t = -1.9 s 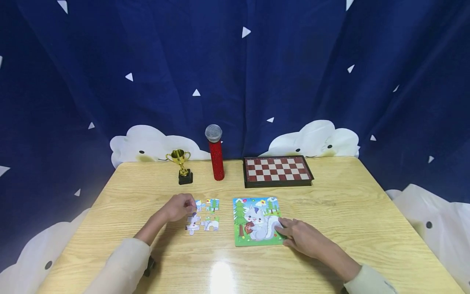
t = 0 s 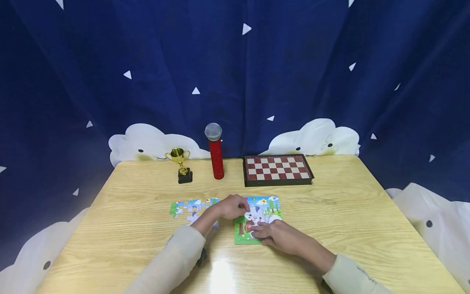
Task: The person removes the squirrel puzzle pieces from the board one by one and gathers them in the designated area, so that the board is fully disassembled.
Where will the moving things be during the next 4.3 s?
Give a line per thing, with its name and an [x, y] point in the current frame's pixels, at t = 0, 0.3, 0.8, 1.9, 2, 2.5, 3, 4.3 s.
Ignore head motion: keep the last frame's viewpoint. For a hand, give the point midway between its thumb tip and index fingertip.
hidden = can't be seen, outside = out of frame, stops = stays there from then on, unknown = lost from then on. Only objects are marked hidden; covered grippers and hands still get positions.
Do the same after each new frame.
puzzle piece with tree and squirrel cheek: [244, 220] [243, 220] [243, 220] [227, 216] [221, 216] [194, 218] [181, 219] [173, 225]
left hand: [248, 212] [248, 212] [251, 212] [231, 206] [225, 206] [197, 207] [184, 210] [179, 213]

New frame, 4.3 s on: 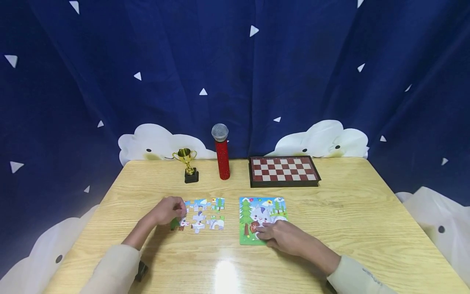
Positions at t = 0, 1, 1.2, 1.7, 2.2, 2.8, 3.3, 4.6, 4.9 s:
corner puzzle piece with tail base and grass: hidden [281, 236] [281, 236] [281, 236] [281, 236] [283, 236] [282, 234] [231, 232] [221, 237]
left hand: [186, 212] [240, 204] [253, 208] [272, 217] [278, 221] [280, 220] [282, 221] [231, 220] [222, 225]
right hand: [263, 240] [280, 233] [286, 233] [292, 234] stops

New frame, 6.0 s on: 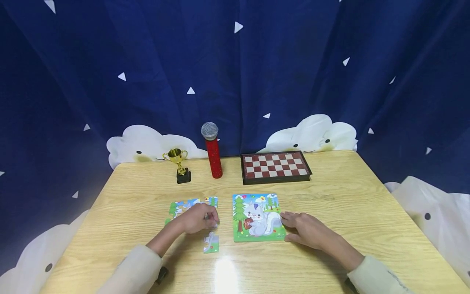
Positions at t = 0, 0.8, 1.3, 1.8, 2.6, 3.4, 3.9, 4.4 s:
edge puzzle piece with squirrel body: [259, 231] [259, 231] [259, 231] [258, 231] [258, 229] [228, 226] [203, 229] [189, 239]
left hand: [219, 223] [251, 219] [255, 220] [255, 222] [256, 220] [226, 217] [202, 221] [190, 231]

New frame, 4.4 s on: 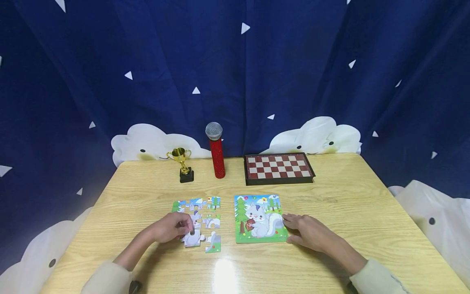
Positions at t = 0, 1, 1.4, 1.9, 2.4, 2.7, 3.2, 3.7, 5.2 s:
left hand: [192, 230] [200, 222] [225, 216] [242, 219] [246, 222] [246, 221] [247, 219] [239, 214] unknown

